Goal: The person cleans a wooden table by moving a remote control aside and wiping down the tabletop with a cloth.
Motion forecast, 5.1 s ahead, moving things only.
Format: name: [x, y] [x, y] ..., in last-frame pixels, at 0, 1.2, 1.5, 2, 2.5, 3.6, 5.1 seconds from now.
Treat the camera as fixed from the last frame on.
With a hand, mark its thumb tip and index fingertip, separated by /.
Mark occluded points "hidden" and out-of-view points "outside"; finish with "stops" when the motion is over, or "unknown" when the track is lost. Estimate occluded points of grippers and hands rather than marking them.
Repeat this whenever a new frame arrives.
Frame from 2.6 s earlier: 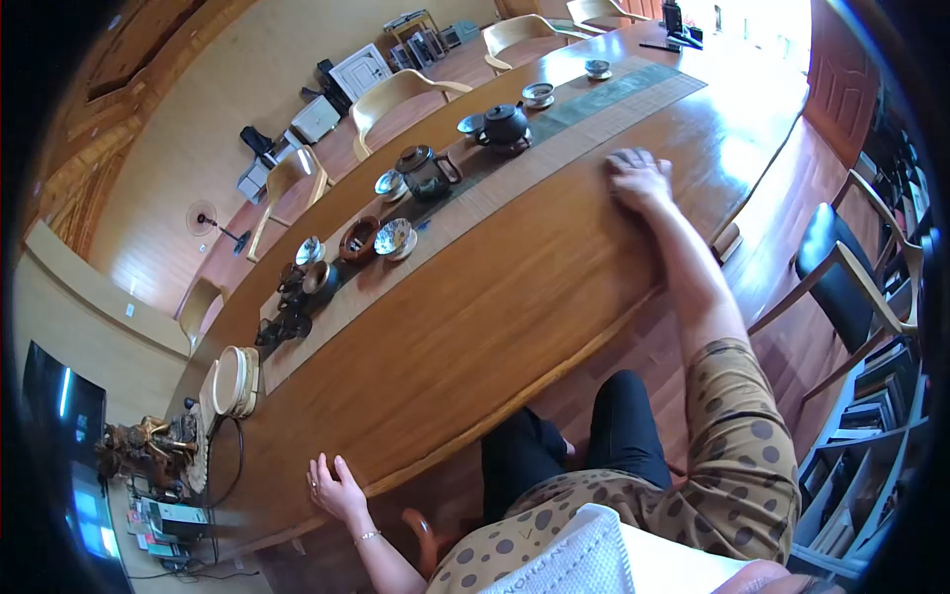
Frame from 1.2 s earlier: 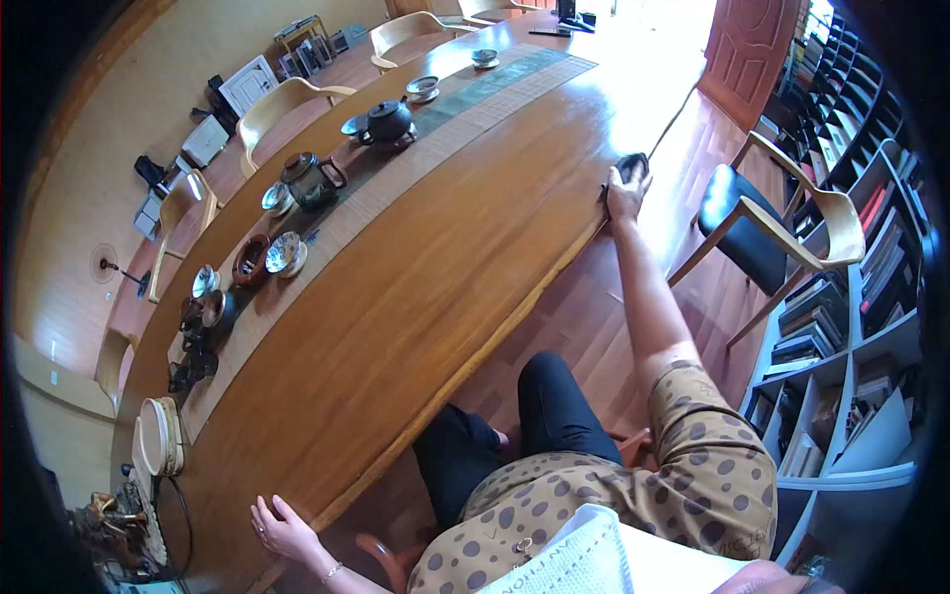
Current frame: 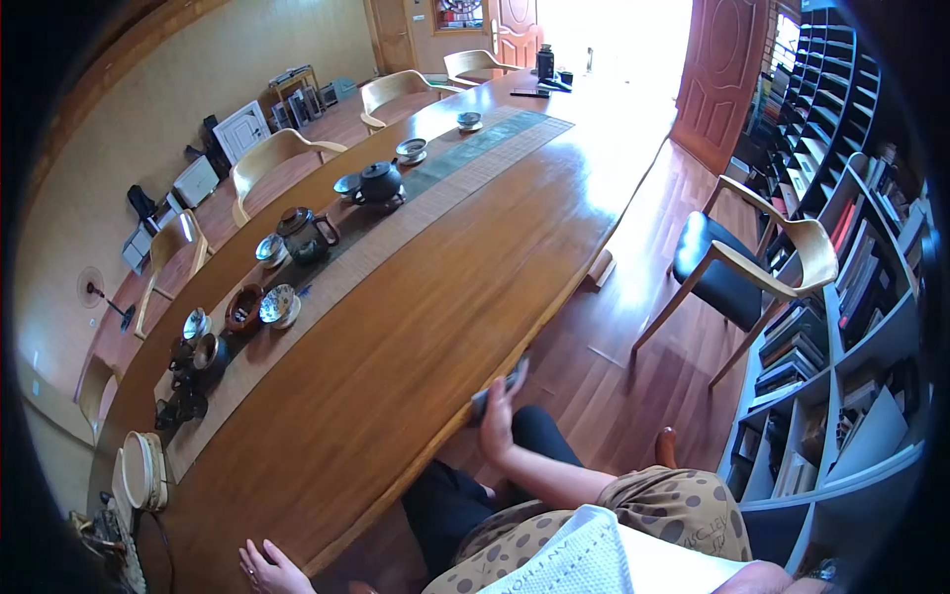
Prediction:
gray cleaning cloth: [499, 392] [494, 259] [407, 310] [397, 285] [356, 296] [334, 388] [216, 518]
left hand: [263, 542]/[246, 543] [266, 545]/[246, 545] [264, 544]/[246, 544] [265, 545]/[247, 545] [265, 545]/[248, 546] [342, 372]/[327, 344] [211, 497]/[183, 492]
right hand: [499, 378]/[522, 360] [484, 280]/[478, 254] [405, 337]/[396, 321] [397, 312]/[382, 295] [347, 323]/[340, 298] [421, 287]/[425, 261] [427, 281]/[430, 256]

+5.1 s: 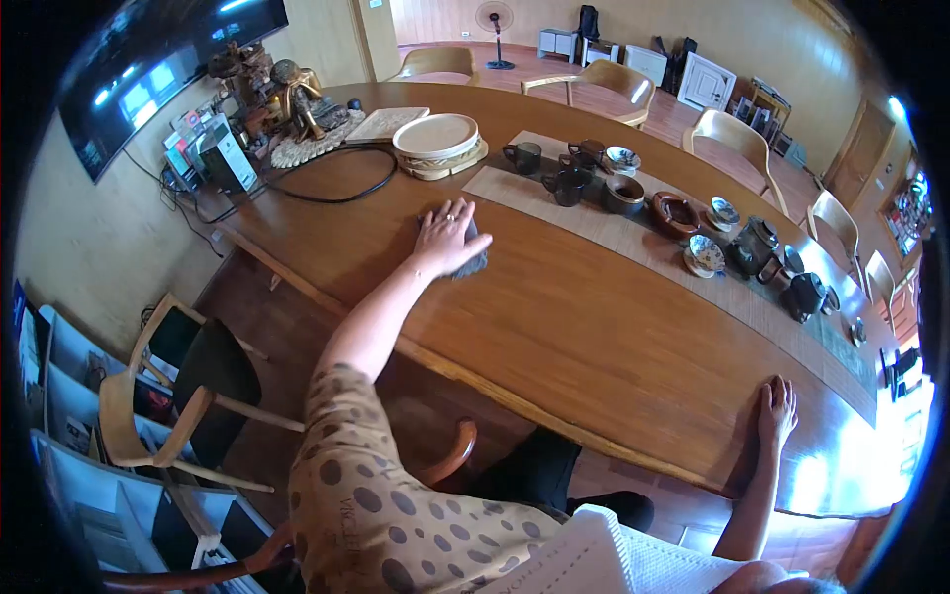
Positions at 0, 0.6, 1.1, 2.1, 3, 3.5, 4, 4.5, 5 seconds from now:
gray cleaning cloth: [462, 249] [344, 219] [376, 220] [636, 338] [623, 365] [640, 405] [644, 409] [645, 399] [646, 389]
left hand: [487, 241]/[466, 203] [361, 205]/[337, 195] [399, 212]/[375, 192] [651, 365]/[662, 316] [629, 408]/[639, 353] [631, 449]/[663, 399] [646, 451]/[664, 391] unknown

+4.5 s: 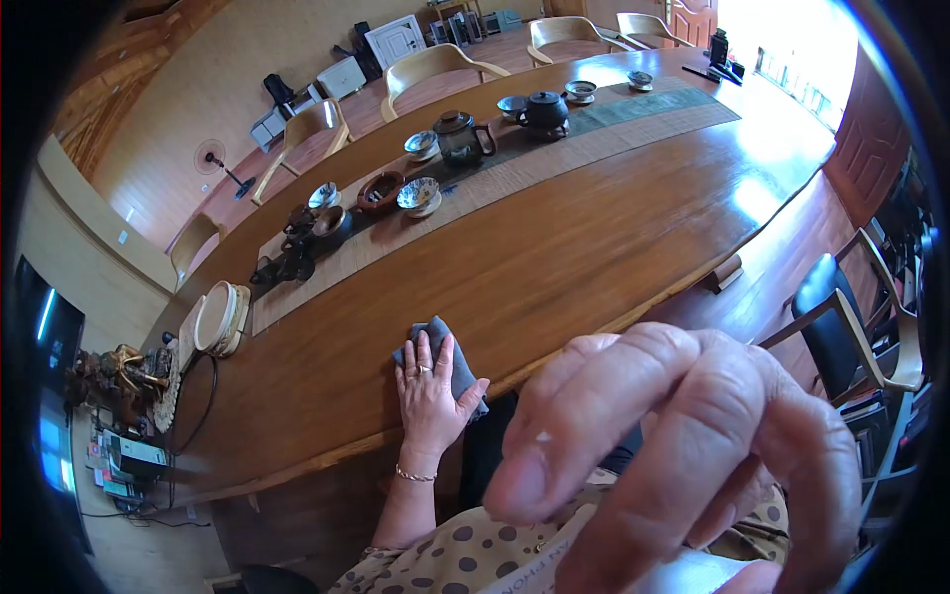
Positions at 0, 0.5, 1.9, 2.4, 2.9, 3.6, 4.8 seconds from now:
gray cleaning cloth: [437, 353] [430, 347] [259, 441] [369, 373] [263, 355] [456, 277] [418, 352]
right hand: [702, 573]/outside [562, 492]/[458, 497] [570, 294]/[579, 253] [571, 295]/[579, 257] [568, 294]/[576, 255] [438, 287]/[455, 241] [401, 391]/[382, 358]

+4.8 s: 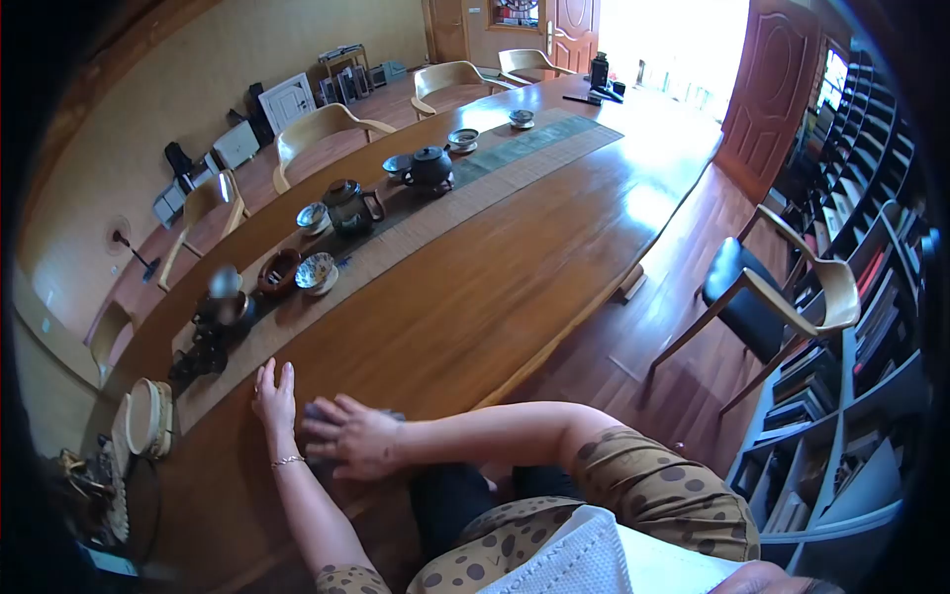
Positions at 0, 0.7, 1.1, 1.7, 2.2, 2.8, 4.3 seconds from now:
gray cleaning cloth: [344, 432] [556, 231] [435, 408] [565, 264] [544, 297] [434, 354] [618, 238]
right hand: [338, 472]/[311, 444] [541, 237]/[548, 218] [441, 446]/[422, 416] [552, 282]/[558, 253] [547, 323]/[542, 297] [432, 398]/[420, 359] [602, 234]/[637, 222]

